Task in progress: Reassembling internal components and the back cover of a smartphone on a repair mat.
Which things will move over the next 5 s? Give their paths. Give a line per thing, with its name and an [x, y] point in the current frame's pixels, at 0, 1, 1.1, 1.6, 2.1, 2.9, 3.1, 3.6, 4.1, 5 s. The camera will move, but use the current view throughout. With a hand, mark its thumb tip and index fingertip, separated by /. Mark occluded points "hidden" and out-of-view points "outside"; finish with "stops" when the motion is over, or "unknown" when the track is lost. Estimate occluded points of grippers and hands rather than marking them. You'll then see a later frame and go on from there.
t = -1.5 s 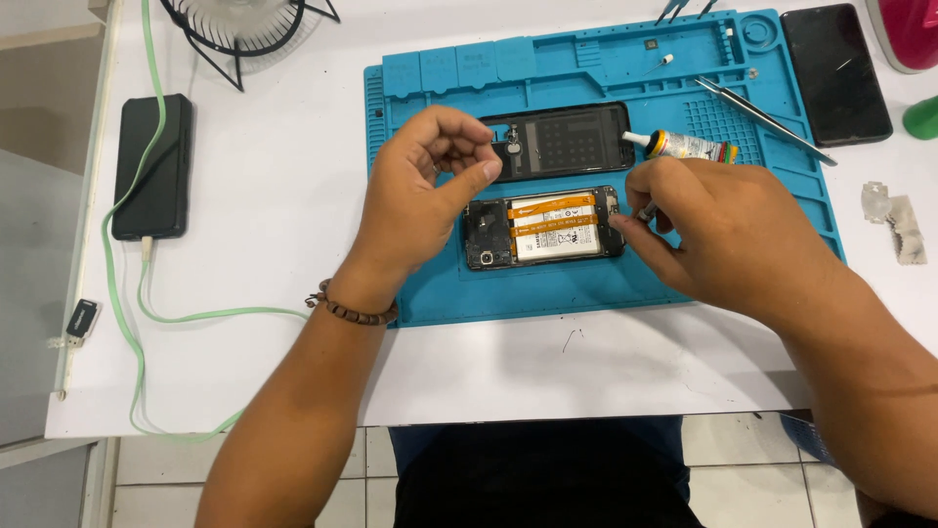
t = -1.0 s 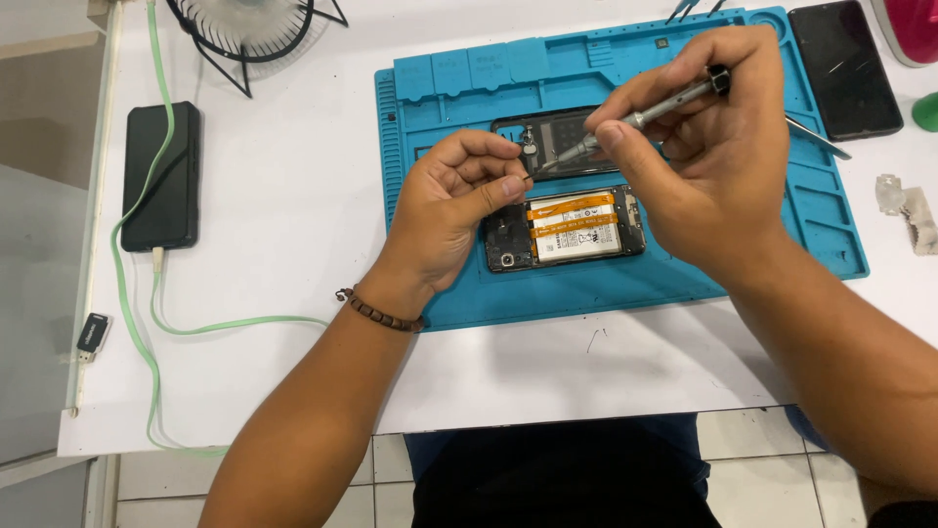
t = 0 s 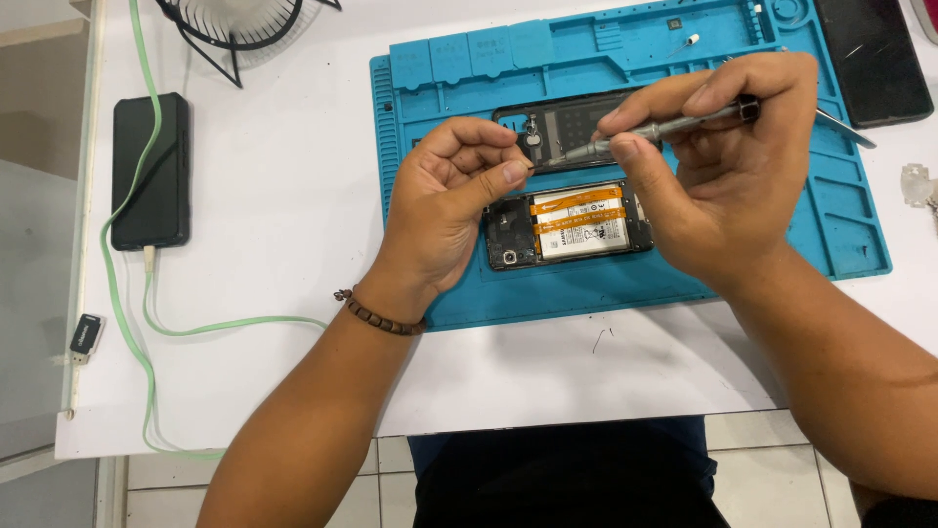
silver precision screwdriver: [649, 132] [652, 129] [650, 131] [615, 127] [566, 139] [558, 159] stops
left hand: [521, 168]/[508, 142] [521, 173]/[511, 146] [522, 173]/[512, 146] [506, 168]/[508, 154] [531, 288]/[510, 216] [534, 279]/[527, 194] [541, 279]/[529, 199] [544, 279]/[524, 209] [542, 278]/[527, 198] [543, 279]/[529, 196]
right hand: [621, 132]/[708, 106] [625, 136]/[708, 104] [622, 141]/[704, 104] [587, 136]/[641, 94] [548, 165]/[558, 120] [560, 186]/[546, 154] [535, 179]/[554, 136] [558, 184]/[549, 145] [516, 178]/[561, 131] [512, 180]/[554, 129]

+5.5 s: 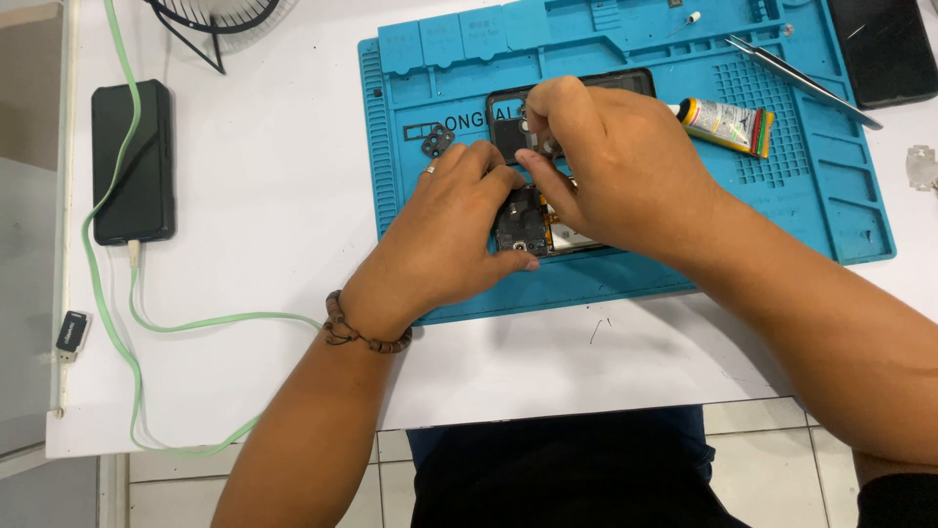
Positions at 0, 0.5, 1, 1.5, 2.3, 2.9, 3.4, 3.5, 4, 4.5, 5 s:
silver precision screwdriver: [550, 144] [687, 53] [633, 87] [631, 108] [635, 125] [602, 202] [595, 223] [586, 229] stops
opened smartphone with exposed battery: [576, 214] [591, 212] [598, 212] [595, 213] stops
left hand: [541, 269]/[518, 197] [543, 262]/[539, 184] [552, 222]/[538, 166] [535, 183]/[540, 163] [539, 191]/[539, 145] [546, 256]/[556, 190] [545, 257]/[554, 193] [538, 255]/[556, 194] stops
right hand: [528, 155]/[542, 120] [647, 60]/[711, 11] [602, 108]/[638, 69] [611, 107]/[663, 68] [611, 139]/[675, 87] [584, 220]/[593, 177] [556, 244]/[587, 208] [541, 253]/[574, 213] [569, 228]/[584, 208] [540, 259]/[571, 209] [541, 240]/[594, 223]

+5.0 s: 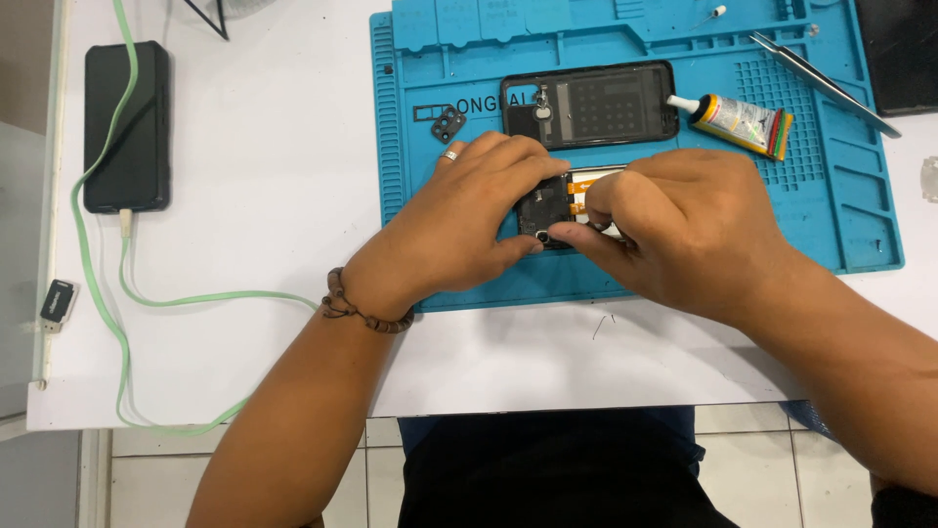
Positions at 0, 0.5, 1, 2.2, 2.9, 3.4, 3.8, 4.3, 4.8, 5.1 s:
silver precision screwdriver: [601, 223] [597, 218] [597, 221] [648, 112] [657, 117] [653, 121] [651, 129] [657, 133] [631, 148] [620, 154]
left hand: [541, 251]/[569, 179] [540, 252]/[566, 176] [542, 251]/[568, 180] [551, 168]/[537, 150] [540, 160]/[528, 177] [543, 164]/[528, 181] [541, 164]/[528, 183] [557, 195]/[552, 168] [547, 236]/[537, 168] [549, 268]/[541, 175]
right hand: [553, 232]/[609, 216] [592, 222]/[590, 204] [559, 238]/[605, 203] [635, 113]/[707, 87] [641, 117]/[715, 92] [635, 126]/[707, 94] [631, 130]/[702, 106] [625, 131]/[688, 100] [612, 148]/[643, 111] [590, 167]/[623, 129]

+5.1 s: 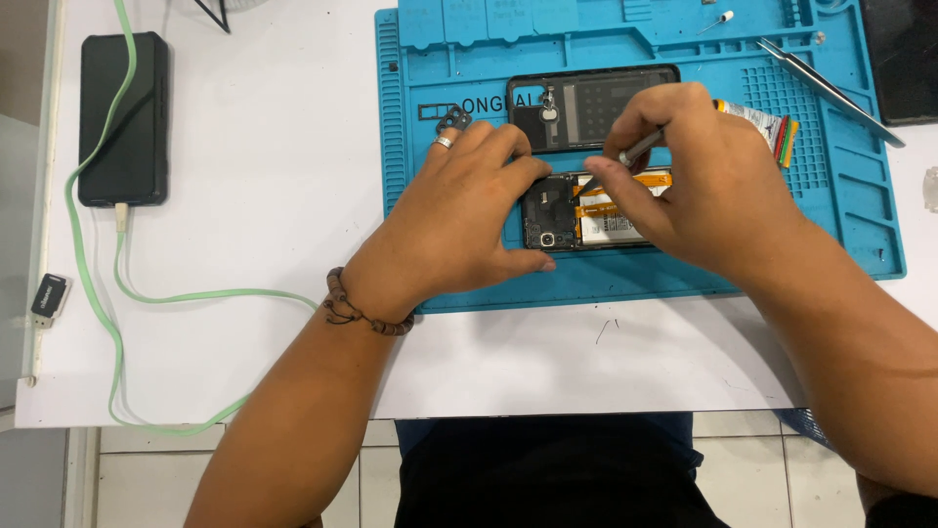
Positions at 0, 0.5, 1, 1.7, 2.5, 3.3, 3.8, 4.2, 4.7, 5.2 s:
silver precision screwdriver: [627, 157] [606, 161] [618, 154] [620, 150] [615, 161] [610, 157] [605, 157] [666, 108] [666, 111] [648, 127]
left hand: [552, 270]/[546, 177] [551, 264]/[548, 178] [532, 127]/[530, 125] [537, 102]/[550, 111] [539, 101]/[540, 103] [542, 161]/[543, 137] [547, 166]/[545, 142] [546, 163]/[539, 137] [546, 160]/[536, 132] [545, 170]/[538, 142]
right hand: [597, 170]/[631, 132] [570, 187]/[607, 130] [570, 174]/[631, 132] [599, 174]/[606, 132] [565, 179]/[612, 127] [567, 171]/[608, 127] [574, 184]/[589, 140] [618, 108]/[714, 59] [622, 111]/[723, 66] [597, 137]/[686, 93]

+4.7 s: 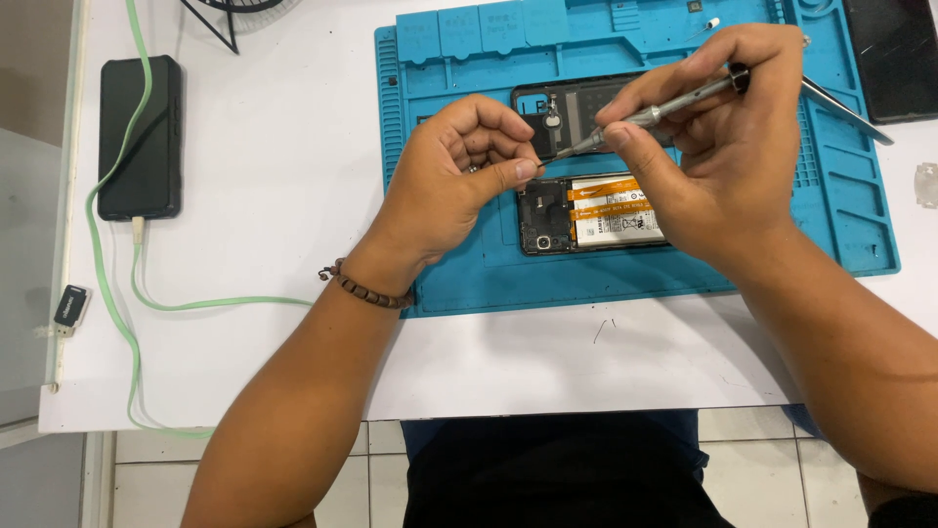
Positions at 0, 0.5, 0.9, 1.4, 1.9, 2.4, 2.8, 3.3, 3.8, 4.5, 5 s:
silver precision screwdriver: [646, 117] [631, 133] [583, 150] [550, 168] [533, 159] [537, 156] [541, 150] [541, 152] [538, 156] [646, 61] [616, 80]
left hand: [537, 166]/[527, 140] [537, 176]/[530, 150] [513, 203]/[499, 173] [519, 209]/[509, 178] [520, 208]/[506, 184] [519, 209]/[496, 185] [521, 208]/[502, 184] [519, 208]/[490, 188] [518, 210]/[503, 182] [514, 185]/[503, 169] [520, 184]/[510, 165]
right hand: [606, 119]/[697, 75] [584, 144]/[664, 100] [557, 168]/[585, 126] [531, 190]/[536, 153] [512, 176]/[529, 135] [505, 169]/[539, 131] [506, 177]/[542, 126] [505, 163]/[541, 131] [533, 171]/[533, 146] [622, 67]/[673, 38] [593, 90]/[632, 56]

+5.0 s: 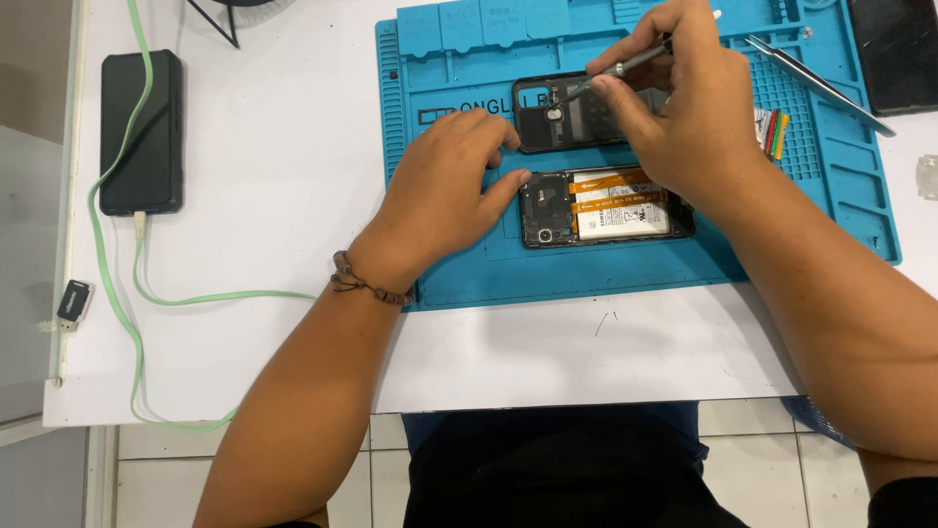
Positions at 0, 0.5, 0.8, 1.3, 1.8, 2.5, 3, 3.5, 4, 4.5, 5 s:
silver precision screwdriver: [619, 70] [636, 76] [627, 85] [627, 107] [635, 103] [625, 115] [577, 192] [568, 199] [544, 216] [544, 224] [538, 223]
left hand: [522, 176]/[512, 157] [527, 148]/[535, 123] [534, 152]/[526, 160] [536, 178]/[525, 183] [533, 172]/[531, 174] [533, 169]/[530, 177] [528, 221]/[530, 164] [531, 225]/[534, 175] [529, 222]/[532, 180] [527, 226]/[534, 182] [528, 222]/[521, 200]
right hand: [595, 81]/[635, 47] [616, 71]/[668, 39] [611, 80]/[665, 46] [599, 119]/[656, 75] [608, 108]/[669, 66] [599, 128]/[657, 83] [560, 207]/[574, 166] [550, 215]/[559, 179] [502, 226]/[552, 201] [536, 223]/[539, 212] [512, 233]/[535, 211]

